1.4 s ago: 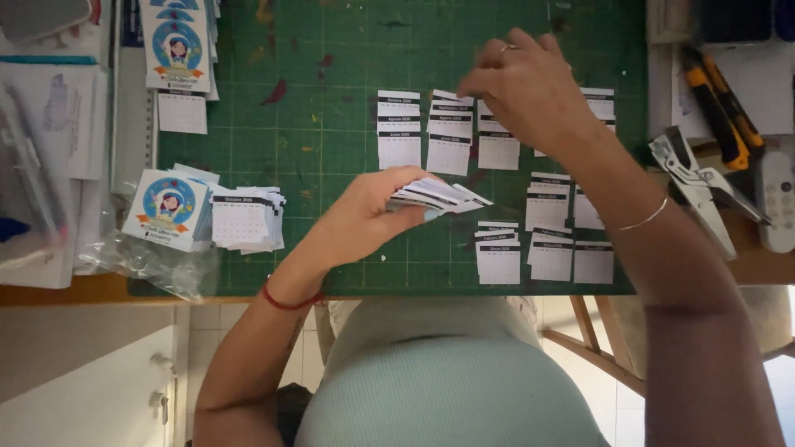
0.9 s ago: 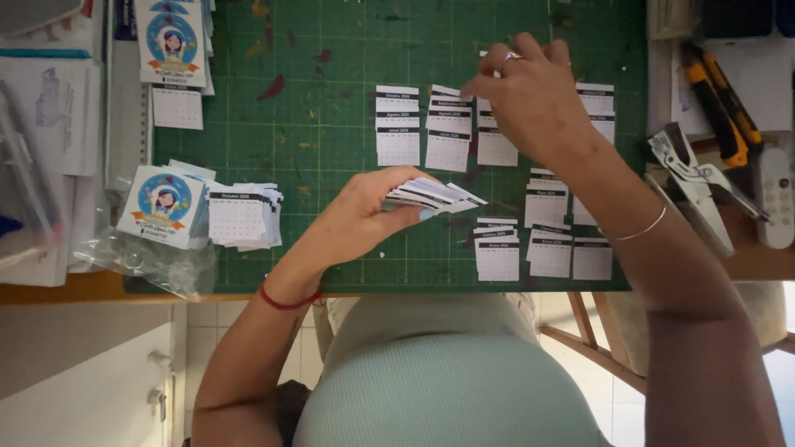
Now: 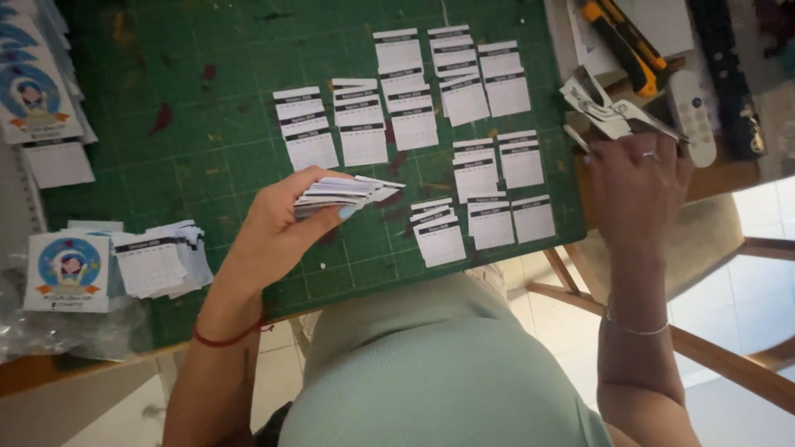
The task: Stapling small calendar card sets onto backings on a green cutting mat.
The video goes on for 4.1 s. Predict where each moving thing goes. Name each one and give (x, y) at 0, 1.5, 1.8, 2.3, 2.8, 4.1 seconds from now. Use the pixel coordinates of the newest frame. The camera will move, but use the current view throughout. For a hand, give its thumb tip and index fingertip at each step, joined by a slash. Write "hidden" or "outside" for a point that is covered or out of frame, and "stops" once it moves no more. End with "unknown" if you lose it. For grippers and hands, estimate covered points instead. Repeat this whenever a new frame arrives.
fanned stack of calendar cards: (342, 194) (317, 177) (290, 172) (297, 181) (342, 202) (341, 199)
silver craft knife: (579, 139) (372, 86) (311, 126) (312, 50) (290, 33) (268, 76)
small calendar card: hidden hidden hidden (334, 92) (309, 71) (298, 96)
left hand: (342, 211)/(359, 187) (323, 196)/(332, 165) (308, 184)/(312, 151) (309, 194)/(316, 165) (338, 214)/(356, 196) (340, 209)/(360, 198)
right hand: (594, 155)/(598, 152) (418, 103)/(410, 85) (360, 129)/(384, 142) (366, 63)/(370, 66) (332, 46)/(338, 54) (317, 80)/(344, 93)

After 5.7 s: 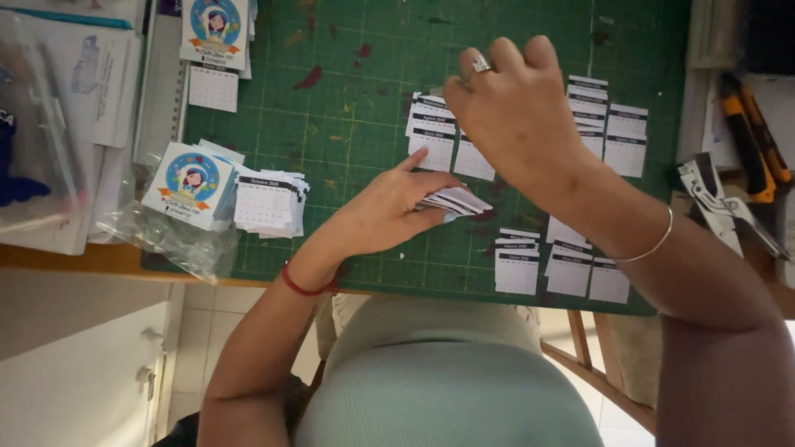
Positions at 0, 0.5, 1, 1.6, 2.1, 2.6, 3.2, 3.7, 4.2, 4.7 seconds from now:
fanned stack of calendar cards: (455, 201) (441, 186) (422, 183) (408, 176) (416, 174) (413, 178) (385, 213) (407, 205) (447, 240) (483, 250)
silver craft knife: (458, 91) (469, 80) (469, 100) (484, 92) (487, 95) (475, 105) (480, 144) (522, 192) (514, 243) (556, 252)
left hand: (444, 210)/(458, 200) (431, 193)/(452, 180) (419, 198)/(431, 184) (409, 190)/(427, 174) (417, 189)/(422, 175) (413, 194)/(436, 176) (389, 224)/(407, 206) (418, 220)/(422, 188) (462, 263)/(469, 231) (494, 275)/(509, 238)
right hand: (492, 77)/(479, 108) (511, 71)/(501, 78) (509, 92)/(496, 98) (544, 81)/(518, 100) (560, 91)/(520, 100) (523, 95)/(498, 98) (521, 144)/(503, 143) (502, 198)/(493, 180) (496, 246)/(486, 236) (532, 247)/(524, 251)

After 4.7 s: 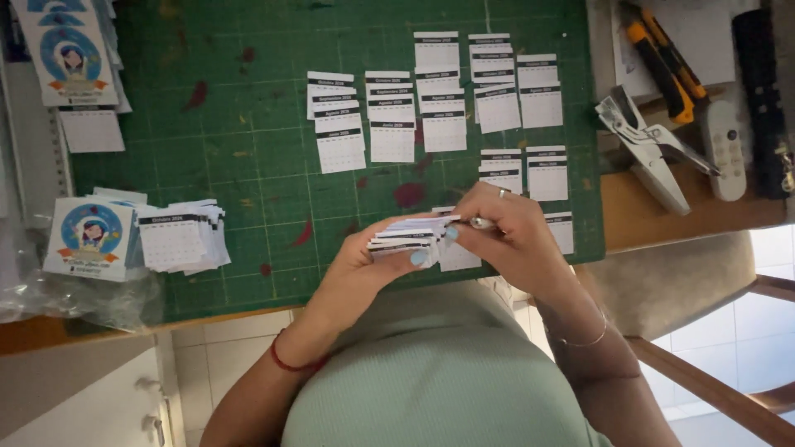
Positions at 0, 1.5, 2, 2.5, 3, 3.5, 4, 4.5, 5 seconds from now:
fanned stack of calendar cards: (410, 237) (423, 228) (413, 218) (431, 224) (571, 175) (579, 149) stops
silver craft knife: (481, 223) (490, 182) (521, 206) (537, 190) (628, 2) (603, 3) (595, 15) (563, 41) (576, 37)
small calendar card: hidden hidden (467, 208) (492, 206) (582, 51) (565, 47) (558, 58) (544, 73) (539, 78)
left hand: (426, 260)/(433, 218) (434, 251)/(445, 222) (431, 237)/(434, 199) (439, 244)/(449, 217) (551, 185)/(572, 175) (565, 157)/(585, 137) stops
right hand: (457, 223)/(449, 229) (511, 172)/(496, 143) (490, 198)/(476, 175) (516, 199)/(500, 186) (611, 30)/outside (593, 30)/(591, 37) (589, 39)/(579, 44) (563, 60)/(552, 69) (569, 56)/(570, 45)

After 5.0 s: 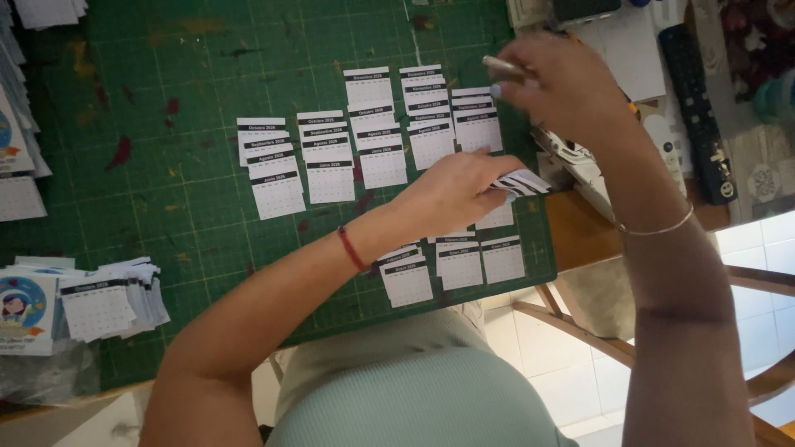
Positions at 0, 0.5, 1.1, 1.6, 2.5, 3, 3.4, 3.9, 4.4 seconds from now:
fanned stack of calendar cards: (522, 184) (443, 270) (331, 256) (337, 260) (321, 292) (323, 299) (232, 331) outside outside
silver craft knife: (506, 68) (504, 78) (492, 89) (427, 235) (441, 224) (419, 261) (310, 288) (105, 277) (116, 280)
small calendar card: hidden hidden hidden (391, 241) (392, 244) (374, 266) (282, 298) (109, 313) (129, 302)
left hand: (504, 189)/(526, 170) (433, 291)/(469, 269) (348, 270)/(357, 237) (359, 272)/(353, 232) (329, 312)/(328, 277) (340, 315)/(343, 283) (256, 343)/(253, 310) (16, 428)/outside (18, 406)/outside
right hand: (501, 87)/(502, 76) (520, 82)/(517, 76) (512, 98)/(527, 84) (416, 241)/(389, 223) (397, 229)/(391, 233) (391, 264)/(375, 266) (301, 291)/(279, 285) (110, 300)/(118, 295) (136, 291)/(116, 264)

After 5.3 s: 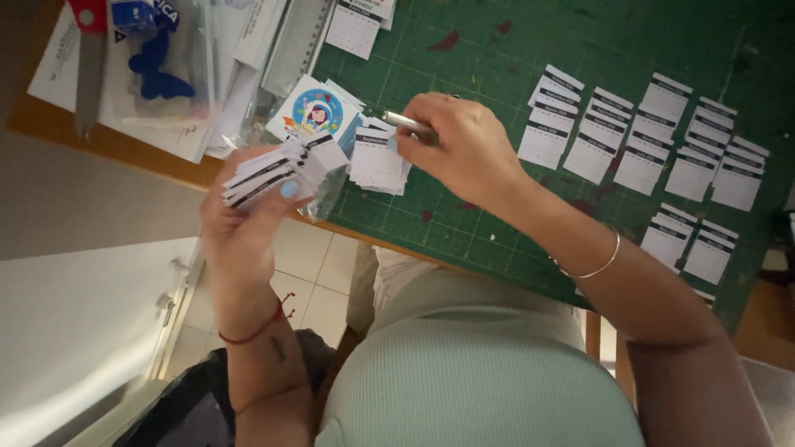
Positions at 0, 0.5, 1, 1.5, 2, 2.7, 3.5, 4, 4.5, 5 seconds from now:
fanned stack of calendar cards: (281, 173) (299, 170) (331, 200) (495, 239) (500, 225) (561, 296) (599, 319) (599, 319) (572, 269) (545, 224)
silver craft knife: (405, 123) (409, 124) (485, 130) outside outside (730, 205) (665, 193) (644, 191) (653, 195) (617, 221)
small calendar card: (325, 153) (366, 140) (440, 153) (794, 217) outside (691, 221) (651, 214) (640, 215) stops
left hand: (294, 185)/(277, 151) (316, 180)/(302, 144) (348, 215)/(337, 178) (495, 251)/(515, 234) (509, 233)/(516, 215) (551, 306)/(582, 288) (585, 320)/(615, 319) (584, 318)/(615, 317) (573, 286)/(601, 272) (545, 237)/(560, 209)
right hand: (402, 138)/(408, 137) (396, 135)/(421, 151) (462, 144)/(465, 147) outside outside (694, 212)/(689, 214) (653, 202)/(646, 201) (639, 203)/(642, 199) (642, 200)/(647, 186) (599, 223)/(592, 218)

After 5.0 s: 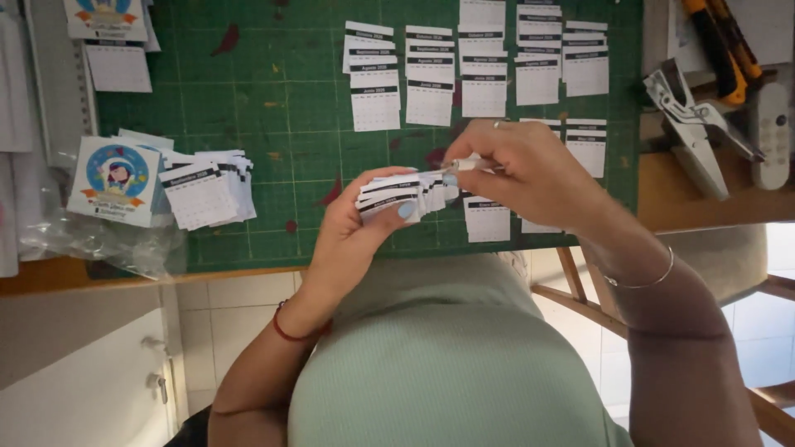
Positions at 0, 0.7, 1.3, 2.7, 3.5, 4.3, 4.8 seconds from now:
fanned stack of calendar cards: (402, 196) (350, 196) (330, 200) (380, 165) (398, 192) (507, 203) (508, 205)
silver craft knife: (472, 164) (473, 135) (463, 131) (458, 129) (530, 68) (531, 74) (510, 79)
small calendar card: (445, 185) (436, 161) (435, 154) (430, 124) stops
small calendar card: hidden hidden hidden (433, 159) (485, 103) (497, 104) (490, 117)
left hand: (407, 209)/(412, 175) (357, 213)/(351, 176) (336, 213)/(331, 178) (383, 176)/(377, 141) (404, 210)/(413, 177) (495, 216)/(522, 197) (497, 218)/(520, 200)
right hand: (456, 173)/(450, 170) (464, 147)/(467, 152) (455, 137)/(460, 135) (446, 142)/(439, 144) (517, 82)/(519, 78) (526, 90)/(531, 80) (502, 87)/(524, 100)

